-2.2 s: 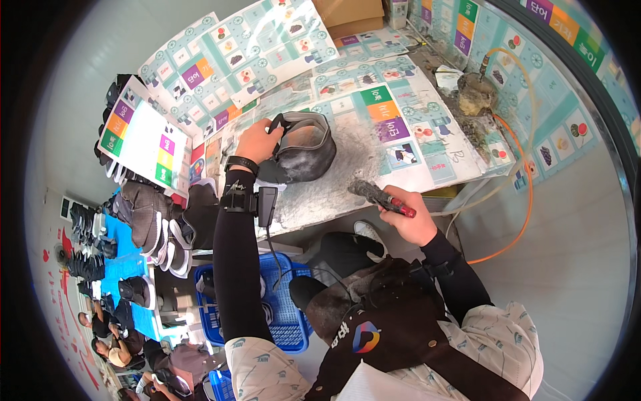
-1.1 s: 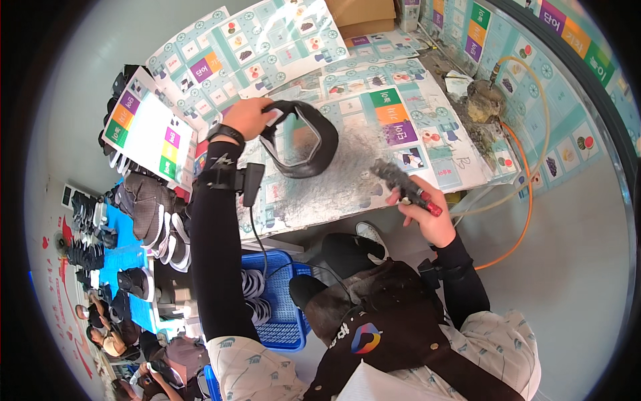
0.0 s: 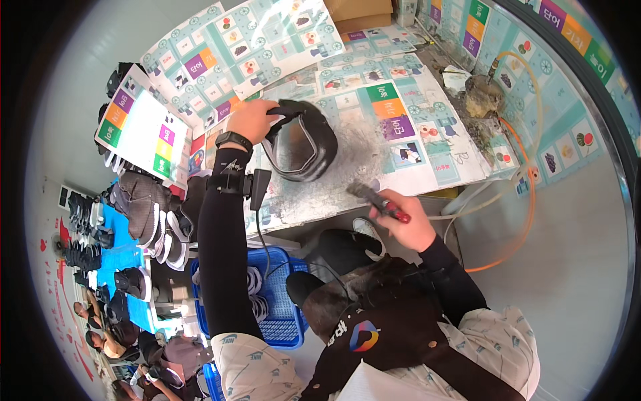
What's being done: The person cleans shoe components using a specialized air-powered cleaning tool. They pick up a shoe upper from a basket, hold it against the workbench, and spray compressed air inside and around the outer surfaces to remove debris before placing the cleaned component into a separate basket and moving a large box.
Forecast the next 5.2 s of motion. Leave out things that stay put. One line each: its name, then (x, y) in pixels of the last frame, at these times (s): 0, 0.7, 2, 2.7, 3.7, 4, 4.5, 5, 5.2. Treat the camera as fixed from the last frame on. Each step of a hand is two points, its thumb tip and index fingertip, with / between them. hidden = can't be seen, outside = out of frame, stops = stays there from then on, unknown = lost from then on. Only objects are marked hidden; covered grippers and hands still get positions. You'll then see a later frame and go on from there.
black shoe upper with white lining: (299, 141) (296, 144) (254, 130) (268, 311) (221, 307) (192, 289) (173, 285) (255, 309) (132, 287)
black and red air spray gun: (379, 202) (376, 195) (404, 141) (394, 152) stops
left hand: (273, 114)/(275, 108) (279, 120)/(283, 114) (198, 117)/(191, 111) (235, 353)/(240, 347) (200, 328)/(206, 331) (182, 330)/(187, 332) (162, 334)/(169, 335) (221, 332)/(225, 328) (111, 306)/(99, 306)
right hand: (382, 217)/(377, 200) (380, 209)/(379, 200) (411, 152)/(411, 139) (379, 203)/(367, 191) (354, 209)/(343, 202) (333, 211)/(321, 205) (333, 221)/(322, 216) (336, 224)/(327, 218) (326, 225)/(316, 220)

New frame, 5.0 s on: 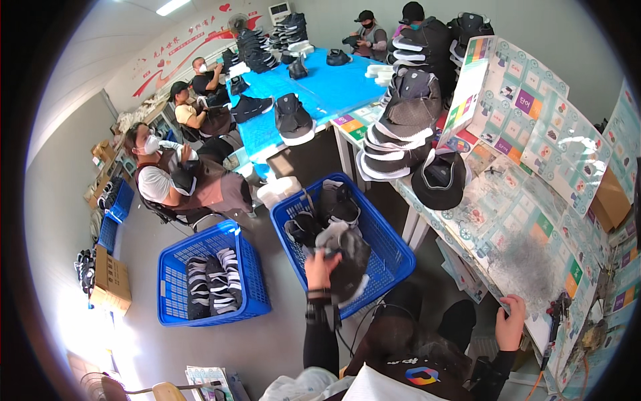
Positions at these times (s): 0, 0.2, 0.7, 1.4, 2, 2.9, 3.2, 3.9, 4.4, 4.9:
black shoe upper with white lining: (343, 261) (296, 118) hidden hidden (273, 81) stops
black shoe upper with white lining: (301, 229) (301, 229) (301, 229) (317, 232) (313, 212) (398, 315) (396, 317) (405, 320) (421, 284) (521, 238)
left hand: (321, 245)/(325, 246) (284, 100)/(276, 84) (261, 161)/(260, 159) (317, 229)/(311, 227) (294, 225)/(296, 223) (375, 286)/(379, 278) (379, 290)/(381, 285) (390, 284)/(397, 285) (405, 261)/(416, 253) (502, 200)/(501, 196)
right hand: (502, 309)/(505, 300) (503, 304)/(505, 295) (488, 306)/(487, 296) (457, 306)/(454, 299) (444, 290)/(441, 284) (414, 298)/(416, 282) (418, 296)/(419, 292) (416, 305)/(416, 283) (475, 271)/(477, 264) (510, 281)/(496, 286)

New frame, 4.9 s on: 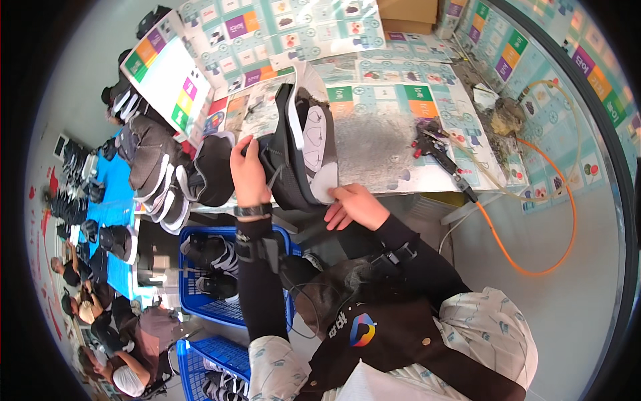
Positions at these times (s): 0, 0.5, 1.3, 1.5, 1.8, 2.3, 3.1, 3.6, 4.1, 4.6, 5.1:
black shoe upper with white lining: (301, 145) (307, 133) (311, 134) (313, 132) (313, 131) (311, 133) (310, 136) (309, 134) (313, 117) (308, 127) (310, 127)
black and red air spray gun: (435, 145) (425, 140) (383, 155) (385, 145) (385, 142) (375, 162) (377, 169) (370, 172) (380, 140) (368, 156) (372, 157)
left hand: (252, 139)/(253, 134) (274, 113)/(279, 119) (280, 114)/(282, 120) (283, 113)/(286, 119) (283, 113)/(286, 118) (281, 114)/(284, 118) (277, 115)/(277, 117) (275, 109)/(274, 107) (280, 96)/(277, 103) (276, 110)/(269, 114) (278, 111)/(270, 117)
right hand: (334, 184)/(332, 198) (427, 153)/(436, 136) (385, 162)/(381, 154) (384, 159)/(384, 148) (385, 155)/(382, 145) (380, 168)/(378, 161) (381, 178)/(377, 168) (377, 179)/(375, 173) (384, 154)/(386, 148) (377, 160)/(374, 153) (380, 161)/(380, 156)

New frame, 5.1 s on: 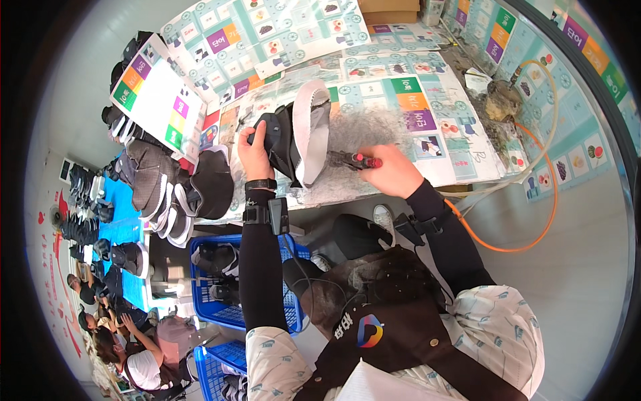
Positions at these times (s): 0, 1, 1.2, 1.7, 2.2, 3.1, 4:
black shoe upper with white lining: (296, 134) (290, 171) (289, 176) (293, 154) (293, 164) (290, 171) (292, 174)
black and red air spray gun: (355, 160) (356, 171) (356, 171) (344, 153) (345, 154) (343, 167) (349, 167)
left hand: (263, 122)/(256, 129) (257, 139)/(262, 137) (264, 139)/(266, 136) (259, 118)/(263, 119) (264, 119)/(263, 129) (260, 130)/(258, 139) (257, 133)/(257, 142)
right hand: (364, 163)/(365, 157) (364, 184)/(359, 174) (366, 183)/(358, 176) (350, 164)/(349, 154) (353, 161)/(351, 151) (349, 176)/(345, 167) (353, 182)/(349, 173)

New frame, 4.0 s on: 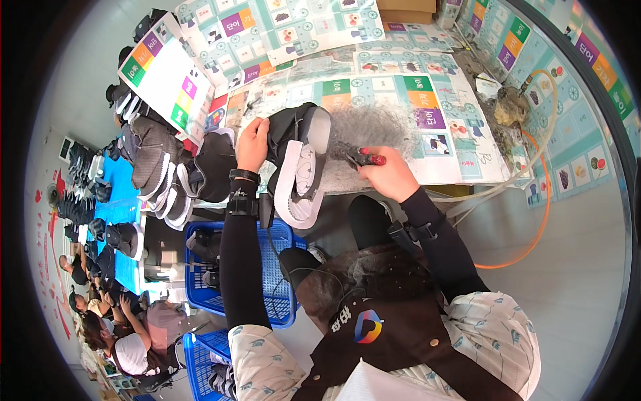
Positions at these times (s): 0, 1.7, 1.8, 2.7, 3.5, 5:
black shoe upper with white lining: (298, 160) (284, 118) (282, 116) (319, 115) (315, 115) (314, 92)
black and red air spray gun: (359, 156) (438, 136) (442, 136) (389, 146) (386, 162) (393, 138)
left hand: (267, 117)/(266, 126) (254, 103)/(249, 105) (241, 96)/(239, 95) (349, 97)/(342, 92) (350, 98)/(341, 95) (350, 111)/(350, 90)
right hand: (362, 172)/(358, 163) (432, 155)/(425, 136) (436, 156)/(429, 135) (391, 158)/(390, 151) (390, 170)/(390, 161) (398, 149)/(397, 142)

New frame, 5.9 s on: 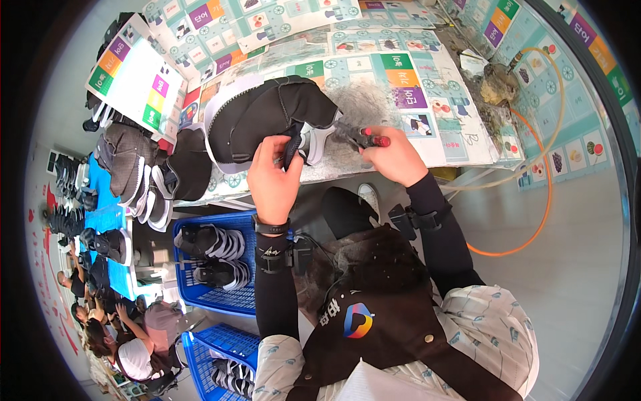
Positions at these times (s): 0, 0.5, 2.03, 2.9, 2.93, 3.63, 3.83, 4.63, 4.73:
black shoe upper with white lining: (270, 120) (270, 126) (253, 129) (265, 156) (265, 156) (294, 117) stops
black and red air spray gun: (362, 137) (359, 148) (391, 122) (415, 126) (415, 126) (416, 104) (403, 129) (384, 159) (390, 155)
left hand: (296, 152)/(286, 139) (294, 156)/(285, 146) (238, 147)/(235, 143) (202, 185)/(203, 174) (201, 186)/(202, 175) (273, 91)/(272, 106) stops
right hand: (367, 149)/(364, 142) (366, 163)/(364, 160) (393, 138)/(397, 125) (340, 110)/(323, 117) (340, 112)/(331, 112) (419, 116)/(423, 108) (398, 143)/(393, 127) (381, 170)/(381, 164) (381, 171)/(381, 163)

